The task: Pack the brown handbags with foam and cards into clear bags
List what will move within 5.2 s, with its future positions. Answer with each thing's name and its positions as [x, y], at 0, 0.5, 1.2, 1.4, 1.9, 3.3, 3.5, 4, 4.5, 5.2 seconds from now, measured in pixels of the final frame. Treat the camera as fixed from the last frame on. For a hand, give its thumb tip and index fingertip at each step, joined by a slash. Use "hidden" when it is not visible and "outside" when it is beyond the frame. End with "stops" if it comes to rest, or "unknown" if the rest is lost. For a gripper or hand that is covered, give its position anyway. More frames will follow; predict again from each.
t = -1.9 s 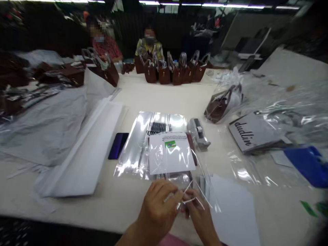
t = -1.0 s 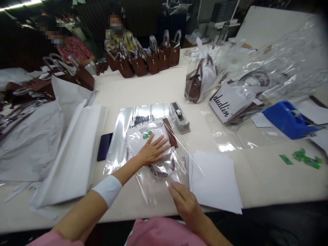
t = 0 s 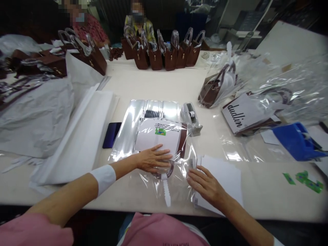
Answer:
left hand: [159, 171]/[170, 166] [169, 172]/[178, 167] [175, 177]/[181, 169] [174, 174]/[180, 170] [168, 173]/[176, 169] [171, 169]/[177, 163] [160, 159]/[167, 156] [164, 137]/[162, 138] [163, 135]/[162, 137] [185, 195]/[183, 199]
right hand: [196, 185]/[188, 183] [193, 185]/[188, 183] [198, 179]/[192, 176] [195, 182]/[192, 181] [175, 150]/[176, 151] [170, 144]/[171, 145] [169, 142]/[170, 143] [175, 137]/[174, 133] [183, 145]/[187, 145] [198, 168]/[200, 157]

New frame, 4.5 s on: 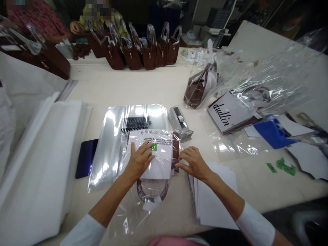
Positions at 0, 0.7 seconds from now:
left hand: [153, 156]/[152, 158] [190, 239]/[188, 242]
right hand: [177, 164]/[181, 162] [197, 189]/[199, 178]

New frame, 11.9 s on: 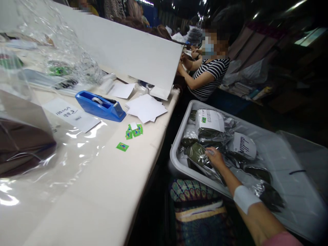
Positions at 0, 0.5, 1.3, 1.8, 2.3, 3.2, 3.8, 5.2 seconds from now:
right hand: [207, 152]/[207, 151] outside unknown

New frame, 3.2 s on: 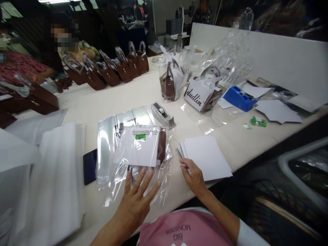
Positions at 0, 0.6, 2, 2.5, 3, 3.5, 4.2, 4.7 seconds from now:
left hand: [146, 195]/[160, 185] [150, 208]/[154, 192] [147, 178]/[148, 179] [151, 166]/[155, 167] [163, 158]/[167, 158] [158, 186]/[164, 181] [149, 170]/[155, 158] [154, 171]/[155, 156]
right hand: [184, 167]/[180, 161] [174, 187]/[174, 175] [165, 187]/[160, 180] [160, 181]/[160, 176] [166, 166]/[171, 156] [176, 180]/[178, 173] [170, 192]/[166, 192] [175, 198]/[170, 198]

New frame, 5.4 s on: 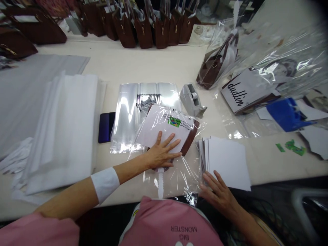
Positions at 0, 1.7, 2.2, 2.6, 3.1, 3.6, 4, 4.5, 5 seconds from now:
brown handbag with white card in clear bag: [167, 134] [173, 134] [171, 135] [171, 133] [170, 137] [173, 135] [175, 135] [175, 136] [172, 133]
left hand: [172, 166]/[182, 154] [146, 134]/[147, 126] [140, 148]/[148, 150] [140, 145]/[142, 148] [132, 148]/[132, 153] [200, 138]/[204, 121] [194, 155]/[202, 137] [184, 157]/[190, 142] [180, 159]/[181, 142]
right hand: [204, 191]/[200, 187] [192, 132]/[184, 134] [191, 162]/[186, 165] [182, 158]/[179, 159] [203, 163]/[200, 163] [204, 169]/[205, 159] [224, 172]/[217, 162] [213, 177]/[205, 177] [176, 142]/[178, 143]

